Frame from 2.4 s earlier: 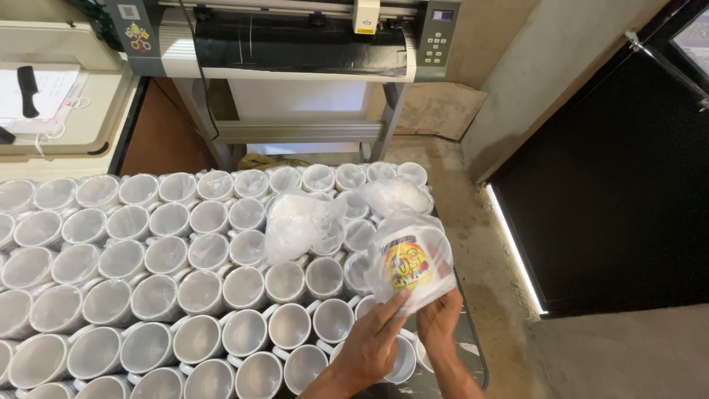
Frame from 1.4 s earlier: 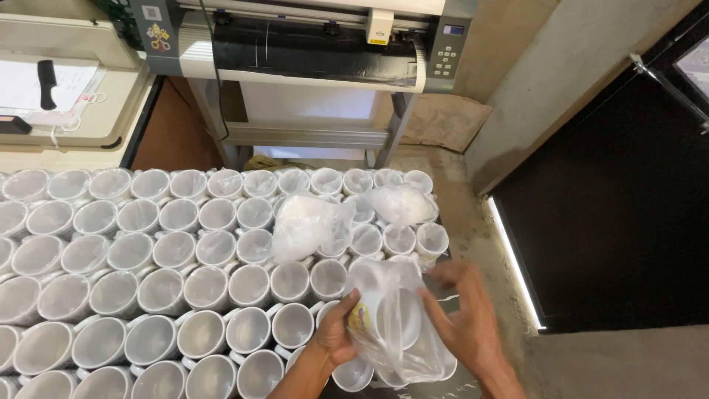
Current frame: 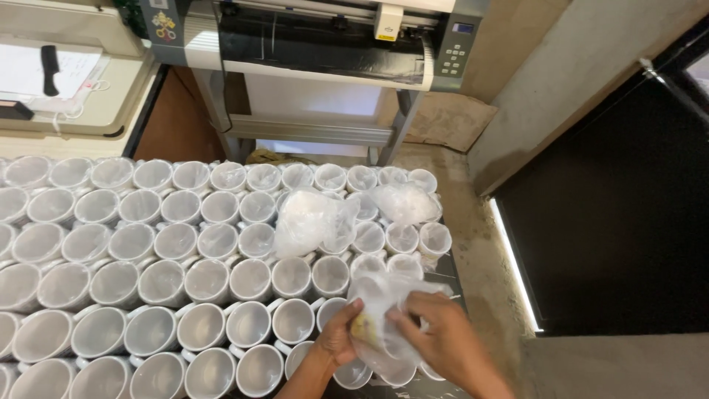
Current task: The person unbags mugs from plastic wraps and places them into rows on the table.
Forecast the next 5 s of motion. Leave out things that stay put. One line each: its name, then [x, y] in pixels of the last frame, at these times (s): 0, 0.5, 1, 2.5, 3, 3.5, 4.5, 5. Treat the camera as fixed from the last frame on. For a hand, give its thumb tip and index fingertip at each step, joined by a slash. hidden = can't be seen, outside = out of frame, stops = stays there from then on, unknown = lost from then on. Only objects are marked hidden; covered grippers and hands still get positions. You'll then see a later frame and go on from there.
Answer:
white mug with yellow print: [379, 325] [372, 318] [368, 317] [373, 290] [373, 303] [368, 310] [374, 322] [475, 271]
clear plastic bag: [388, 314] [382, 308] [376, 306] [373, 279] [373, 293] [370, 317] [370, 321] [468, 274]
left hand: [357, 300]/[379, 298] [341, 293]/[375, 291] [340, 292]/[375, 285] [346, 279]/[377, 274] [350, 277]/[382, 275] [348, 282]/[377, 287] [349, 288]/[374, 294] [378, 302]/[372, 279]
right hand: [391, 320]/[402, 317] [406, 359]/[404, 342] [411, 323]/[403, 309] [398, 279]/[405, 265] [377, 292]/[382, 281] [360, 301]/[381, 299] [372, 363]/[382, 293] [464, 276]/[497, 254]

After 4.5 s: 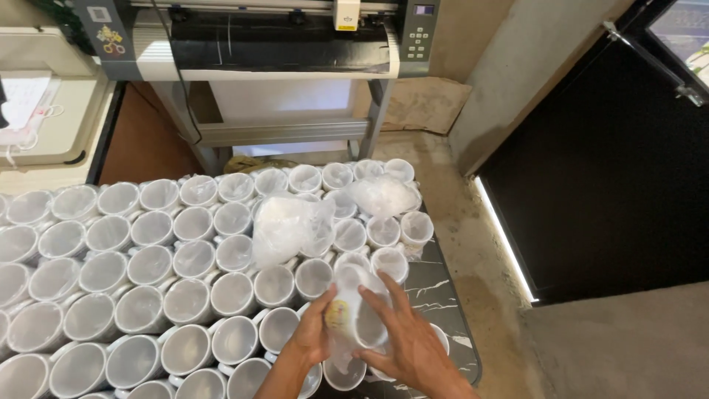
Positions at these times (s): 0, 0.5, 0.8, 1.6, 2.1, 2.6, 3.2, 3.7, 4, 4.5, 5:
white mug with yellow print: [357, 317] [455, 253] [427, 259] [424, 261] stops
clear plastic bag: [352, 317] [448, 257] [423, 263] stops
clear plastic bag: hidden hidden hidden hidden hidden hidden hidden hidden [292, 225] [295, 224] [314, 199]
large bundle of plastic bags: [290, 227] [290, 227] [290, 227] [290, 227] [290, 227] [288, 223] [290, 223] [292, 219] [279, 215] [279, 219] [273, 217]
left hand: [330, 286]/[357, 288] [361, 296]/[354, 274] [355, 310]/[351, 282] [355, 310]/[351, 282] [351, 308]/[345, 279] [290, 255]/[260, 213] [280, 253]/[271, 221] [295, 247]/[283, 208] [300, 248]/[287, 203] [293, 242]/[287, 218] [288, 239]/[284, 219]
right hand: [356, 359]/[360, 287] [444, 259]/[475, 233] [413, 263]/[445, 238] [412, 273]/[441, 246] [376, 242]/[375, 234] [305, 241]/[302, 228] [312, 222]/[310, 215] [304, 219]/[300, 211] [294, 233]/[295, 210] [294, 215]/[298, 214] [357, 162]/[352, 168]

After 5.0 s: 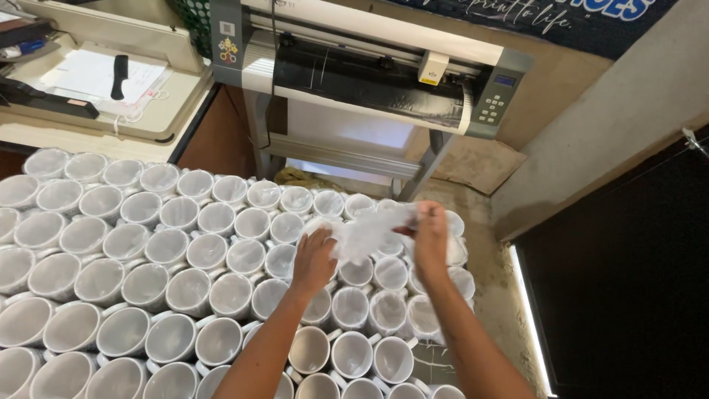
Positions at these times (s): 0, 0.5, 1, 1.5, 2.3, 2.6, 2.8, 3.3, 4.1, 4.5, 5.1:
clear plastic bag: [374, 231] [410, 281] [402, 321] [416, 338] [402, 295] [389, 300] [380, 309] [387, 308] [417, 314] [434, 297] [429, 292]
large bundle of plastic bags: [326, 236] [346, 249] stops
left hand: [334, 260]/[335, 241] [396, 299]/[375, 243] [359, 279]/[365, 286] [417, 325]/[416, 319] [380, 282]/[368, 274] [348, 299]/[365, 275] [340, 304]/[355, 278] [351, 315]/[363, 281] [414, 353]/[439, 337] [417, 338]/[413, 299] [436, 351]/[429, 316]
right hand: [425, 206]/[417, 210] [442, 293]/[454, 282] [462, 308]/[461, 305] [414, 335]/[419, 306] [398, 333]/[431, 265] [406, 328]/[416, 284] [431, 319]/[431, 314] [408, 348]/[412, 350] [390, 331]/[390, 316] [395, 296]/[426, 252] [399, 293]/[427, 252]

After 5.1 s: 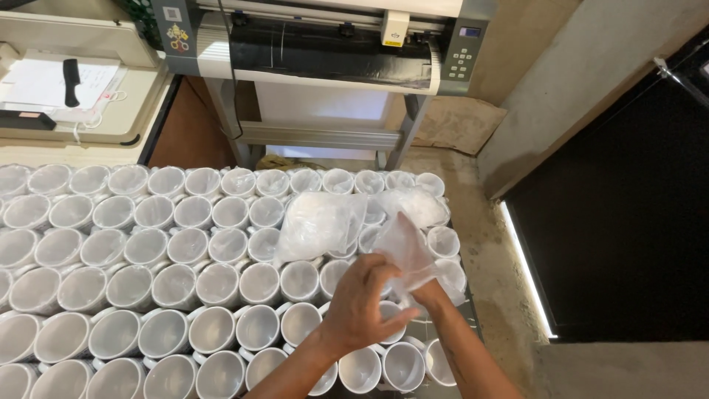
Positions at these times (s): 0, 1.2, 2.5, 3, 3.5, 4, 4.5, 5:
white mug with yellow print: [390, 320] [390, 320] [387, 315] [459, 318] [406, 282] [409, 236] [429, 249] [397, 271]
clear plastic bag: [404, 253] [383, 268] [380, 253] [385, 254] [394, 245] [411, 236] [429, 260] [415, 278]
left hand: [411, 305]/[401, 274] [337, 273]/[366, 268] [336, 270]/[344, 229] [341, 273]/[351, 232] [372, 280]/[387, 234] [424, 326]/[455, 289] [379, 255]/[370, 226] [356, 236]/[366, 222]
right hand: [379, 259]/[402, 215] [405, 252]/[400, 258] [365, 331]/[372, 328] [470, 354]/[463, 327] [411, 326]/[403, 304] [407, 295]/[409, 280] [410, 279]/[420, 262] [401, 333]/[409, 310]

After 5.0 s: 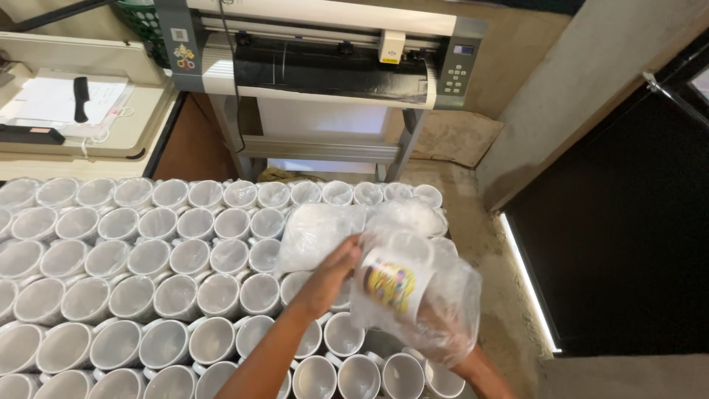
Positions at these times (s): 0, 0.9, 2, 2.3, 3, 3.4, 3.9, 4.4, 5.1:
white mug with yellow print: [393, 284] [378, 302] [362, 306] [365, 304] [368, 311] [376, 312] [373, 307] [367, 312] [361, 299]
clear plastic bag: [412, 290] [389, 302] [368, 301] [374, 294] [364, 306] [374, 309] [369, 306] [363, 316] [358, 304]
left hand: [353, 250]/[363, 235] [348, 274]/[377, 278] [333, 290]/[365, 283] [336, 289]/[366, 284] [349, 294]/[378, 284] [355, 297]/[385, 293] [351, 289]/[377, 287] [347, 295]/[375, 297] [328, 281]/[360, 279]
right hand: [399, 346]/[407, 322] [394, 344]/[394, 327] [418, 278]/[418, 257] [388, 346]/[373, 321] [373, 294]/[379, 274] [396, 277]/[393, 269] [361, 323]/[373, 282] [362, 314]/[365, 316] [386, 305]/[388, 295]

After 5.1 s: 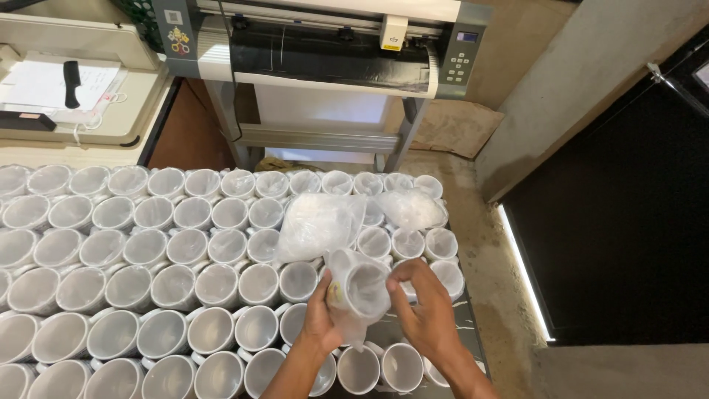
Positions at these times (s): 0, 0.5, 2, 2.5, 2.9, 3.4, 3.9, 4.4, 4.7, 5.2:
white mug with yellow print: [360, 289] [360, 285] [363, 280] [362, 285] [358, 288] [368, 293] [372, 290] [469, 302] [465, 311] [454, 313]
clear plastic bag: [358, 294] [355, 290] [358, 287] [360, 286] [356, 291] [365, 296] [369, 292] [463, 300] [458, 309] [449, 314]
left hand: [327, 271]/[360, 269] [326, 269]/[359, 267] [337, 271]/[356, 272] [332, 267]/[365, 268] [330, 270]/[361, 271] [340, 272]/[364, 273] [342, 267]/[369, 269] [381, 302]/[374, 279] [370, 313]/[368, 285] [372, 314]/[369, 286]
right hand: [387, 295]/[389, 285] [361, 328]/[369, 296] [362, 309]/[367, 295] [366, 317]/[369, 303] [368, 301]/[370, 286] [371, 288]/[369, 254] [381, 295]/[390, 245] [462, 329]/[469, 275] [466, 334]/[463, 288] [446, 332]/[463, 291]

